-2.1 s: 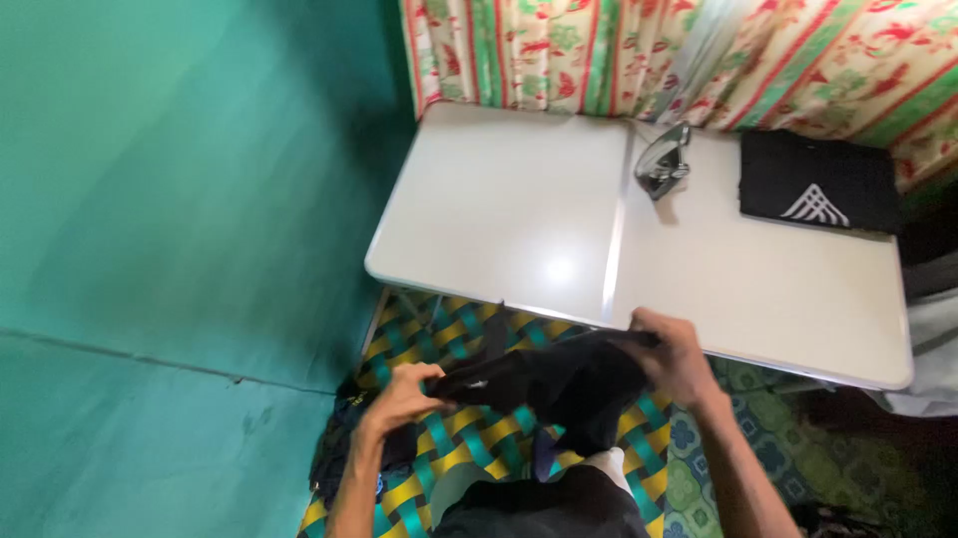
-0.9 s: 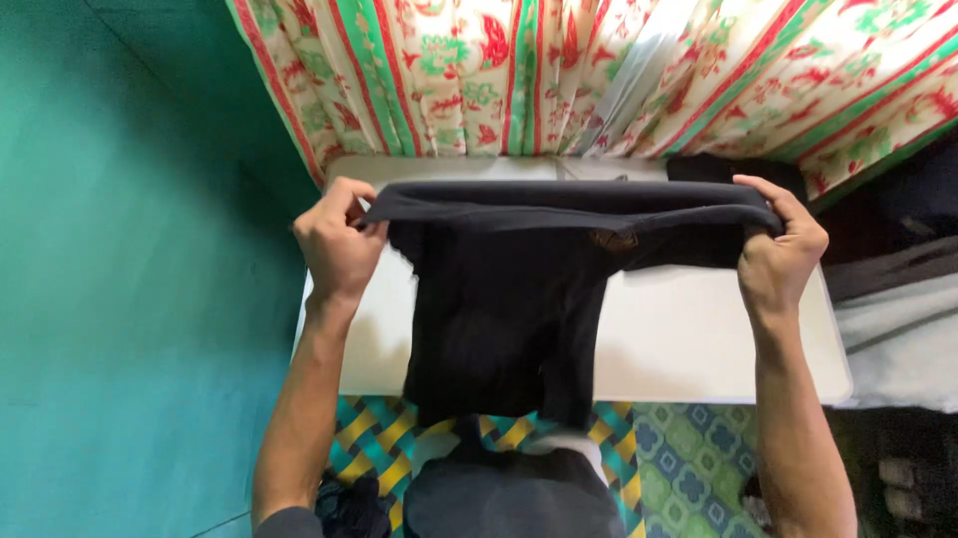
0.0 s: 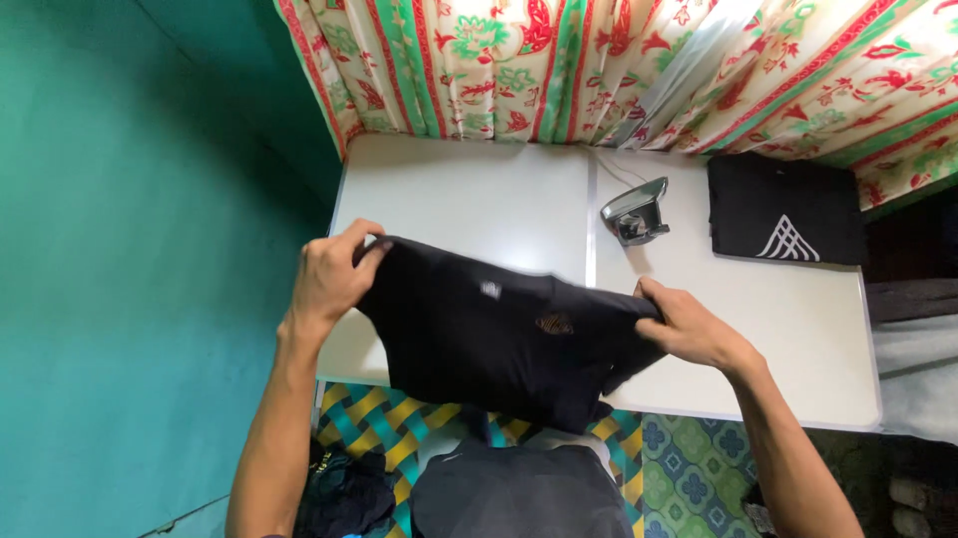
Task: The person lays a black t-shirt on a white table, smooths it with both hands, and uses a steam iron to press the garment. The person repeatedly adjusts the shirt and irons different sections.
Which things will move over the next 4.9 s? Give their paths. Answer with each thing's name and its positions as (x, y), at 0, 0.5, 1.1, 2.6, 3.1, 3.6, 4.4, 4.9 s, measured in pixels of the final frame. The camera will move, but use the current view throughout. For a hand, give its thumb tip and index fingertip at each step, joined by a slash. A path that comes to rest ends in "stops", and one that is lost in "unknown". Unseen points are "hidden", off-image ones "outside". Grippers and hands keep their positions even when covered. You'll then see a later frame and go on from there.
black t-shirt with round yellow and white print: (494, 336) (510, 264) (503, 299) (475, 269) (461, 275) (462, 307) (451, 291) (468, 308)
left hand: (389, 246)/(387, 240) (375, 194)/(373, 178) (381, 183)/(392, 168) (422, 355)/(394, 320) (449, 375)/(421, 326) (440, 359)/(407, 322) (380, 378)/(353, 363) (384, 383)/(354, 364)
right hand: (638, 330)/(635, 314) (717, 219)/(666, 192) (690, 217)/(655, 193) (535, 381)/(541, 361) (533, 346)/(537, 329) (569, 343)/(575, 315) (603, 308)/(626, 306) (628, 363)/(641, 370)

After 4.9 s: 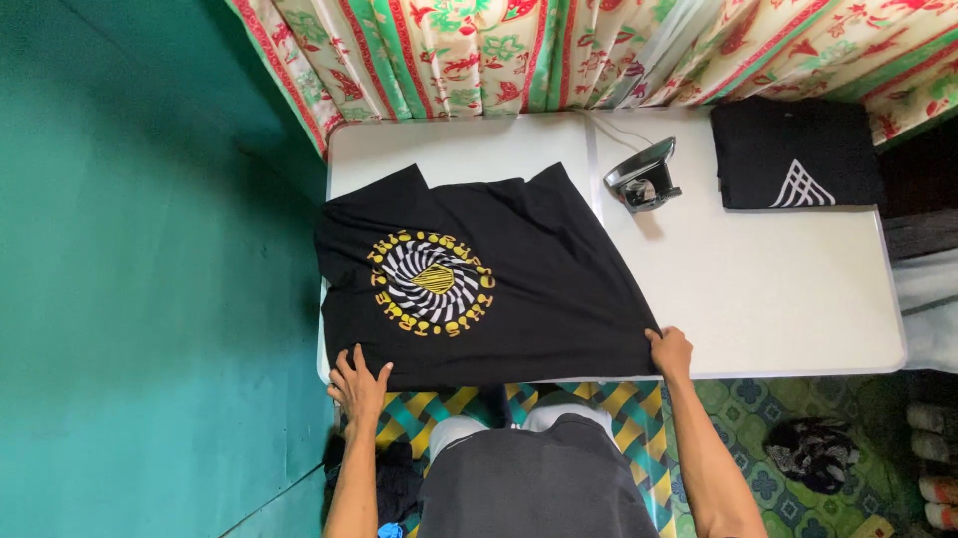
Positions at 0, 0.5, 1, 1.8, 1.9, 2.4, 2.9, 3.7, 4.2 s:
black t-shirt with round yellow and white print: (473, 281) (473, 293) (469, 283) (464, 277) (464, 274) (458, 225) (458, 242) (467, 249) (477, 257)
silver and black iron: (642, 176) (642, 176) (642, 176) (642, 176) (642, 176) (642, 176) (624, 185) (674, 154) (692, 158)
left hand: (391, 363)/(358, 345) (396, 348)/(369, 321) (384, 249)/(382, 233) (393, 190)/(361, 182) (383, 197)/(372, 192) (384, 141)/(367, 129) (482, 244)/(454, 211) (454, 270)/(432, 247) (350, 354)/(326, 355)
right hand: (643, 330)/(656, 336) (582, 304)/(587, 284) (571, 190)/(558, 172) (577, 135)/(577, 142) (574, 127)/(575, 132) (536, 119)/(536, 107) (613, 191)/(649, 185) (655, 143)/(686, 149) (622, 319)/(633, 326)

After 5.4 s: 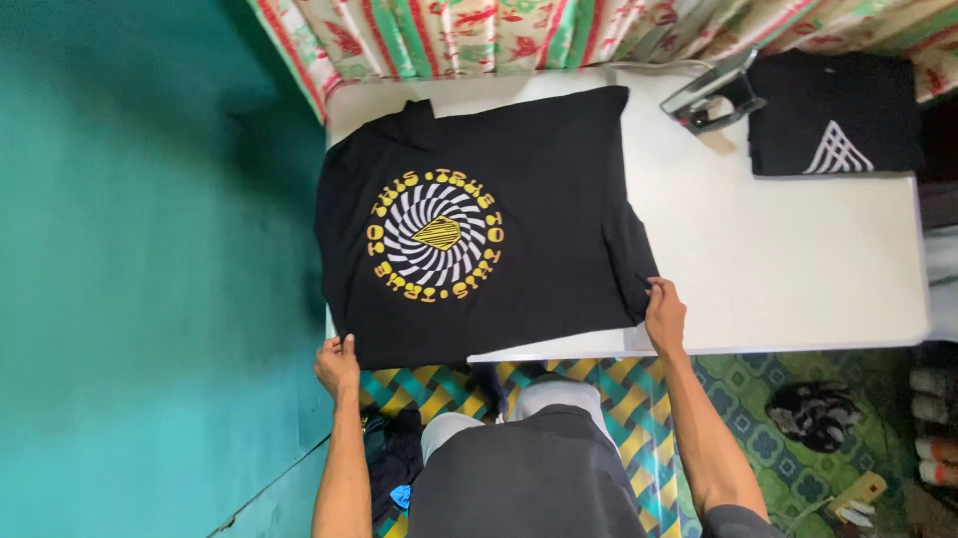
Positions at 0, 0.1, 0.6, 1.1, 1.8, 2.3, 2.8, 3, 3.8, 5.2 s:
black t-shirt with round yellow and white print: (482, 229) (484, 231) (496, 238) (493, 231) (495, 243) (485, 254) (484, 265) (481, 264) (485, 262) (494, 264)
left hand: (350, 334)/(342, 339) (351, 336)/(339, 339) (345, 338)/(338, 343) (337, 334)/(335, 337) (347, 296)/(330, 296) (340, 289)/(322, 292) (334, 280)/(318, 284) (331, 280)/(317, 284) (332, 273)/(317, 279) (334, 249)/(321, 248)
right hand: (657, 286)/(650, 280) (662, 295)/(664, 285) (679, 290)/(690, 294) (675, 292)/(685, 295) (664, 288)/(678, 291) (665, 278)/(675, 276) (629, 230)/(632, 225) (602, 231)/(601, 227) (642, 227)/(662, 228) (643, 178)/(660, 168)

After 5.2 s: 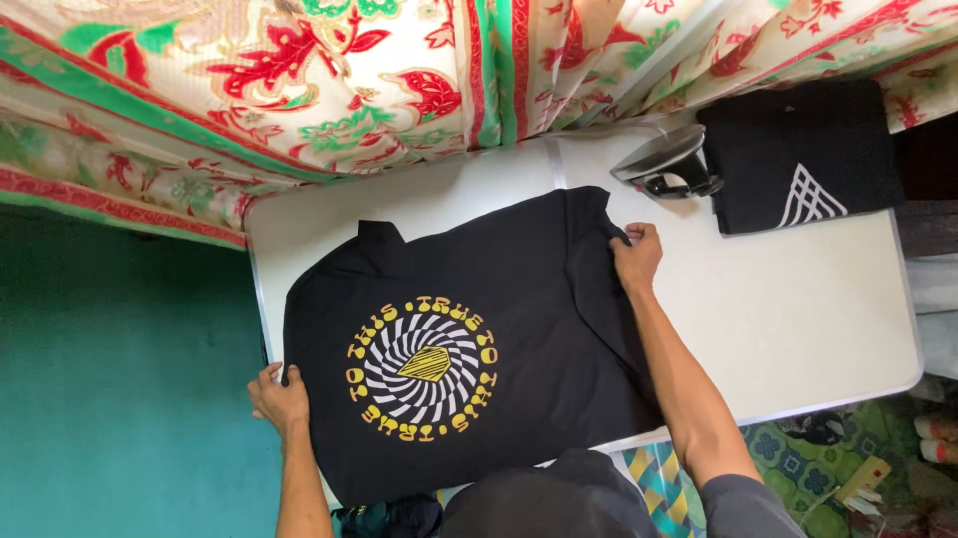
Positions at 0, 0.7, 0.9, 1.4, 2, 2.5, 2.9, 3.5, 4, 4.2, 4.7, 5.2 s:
black t-shirt with round yellow and white print: (472, 350) (463, 348) (466, 349) (468, 341) (441, 312) (448, 316) (461, 323) (465, 323) (468, 331) (464, 334) (474, 333) (475, 348)
left hand: (295, 362)/(280, 365) (287, 327)/(269, 328) (303, 309)/(287, 304) (275, 282)/(272, 280) (336, 330)/(321, 314) (341, 444)/(312, 450) (337, 465)/(322, 476) (336, 469)/(324, 477) (360, 495)/(353, 498) (347, 504)/(342, 513) (318, 432)/(312, 436) (346, 469)/(333, 474)
right hand: (613, 239)/(629, 228) (597, 215)/(613, 201) (597, 203)/(606, 176) (614, 171)/(606, 164) (600, 261)/(615, 249) (596, 362)/(593, 352) (636, 406)/(651, 390) (646, 400)/(662, 392) (654, 396)/(665, 393) (651, 384)/(663, 383) (665, 402)/(674, 395) (658, 419)/(667, 409)

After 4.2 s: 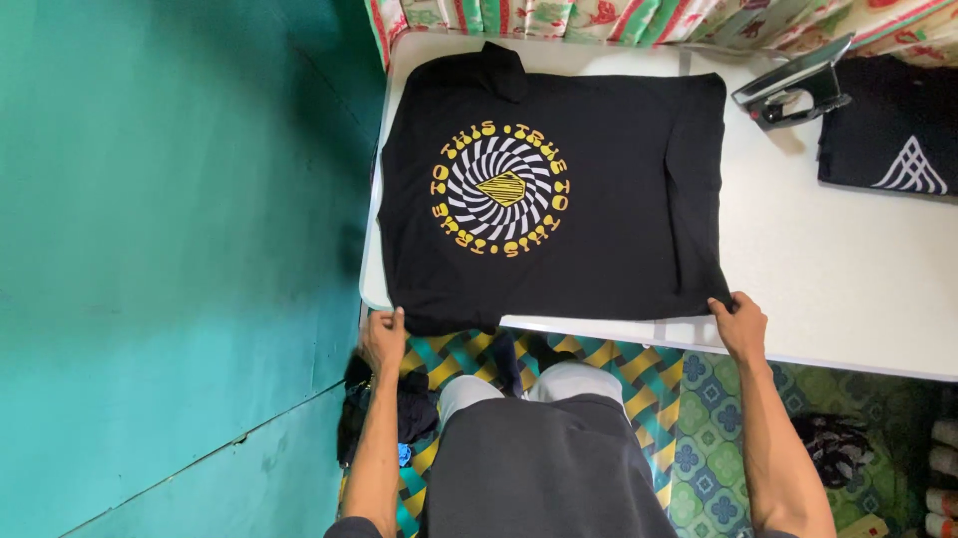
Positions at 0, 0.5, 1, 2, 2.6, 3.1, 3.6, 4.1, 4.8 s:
black t-shirt with round yellow and white print: (551, 194) (556, 203) (559, 205) (556, 212) (561, 206) (556, 210) (553, 220) stops
left hand: (399, 310)/(391, 319) (390, 251)/(383, 253) (407, 282)/(394, 286) (387, 291)/(382, 295) (397, 258)/(384, 253) (398, 235)/(386, 238) (400, 225)/(386, 230) (394, 217)/(385, 220) (395, 196)/(381, 202)
right hand: (707, 300)/(718, 306) (715, 321)/(724, 322) (711, 314)/(720, 313) (729, 311)/(739, 315) (726, 304)/(735, 316) (721, 279)/(726, 287) (725, 254)/(732, 261) (748, 229)/(746, 232) (734, 168)/(742, 174)

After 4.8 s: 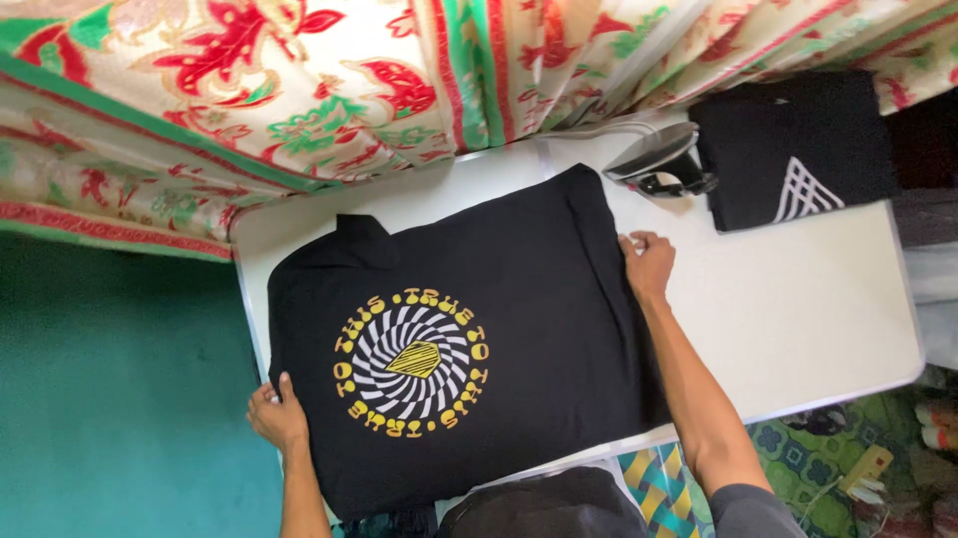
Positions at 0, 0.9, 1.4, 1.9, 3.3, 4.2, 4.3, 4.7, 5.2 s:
black t-shirt with round yellow and white print: (464, 345) (464, 337) (461, 330) (455, 316) (448, 320) (459, 326) stops
left hand: (284, 375)/(272, 385) (275, 334)/(267, 339) (286, 273)/(269, 270) (257, 253)/(254, 250) (324, 478)/(309, 487) (332, 492)/(329, 497) (332, 490)/(328, 493) (353, 492)/(341, 496) (363, 506)/(360, 511)
right hand: (622, 238)/(632, 238) (622, 201)/(628, 205) (590, 157)/(591, 130) (599, 140)/(603, 126) (628, 385)/(647, 377) (661, 400)/(669, 395) (665, 393)/(674, 388) (668, 384)/(679, 380) (668, 382)/(681, 377)

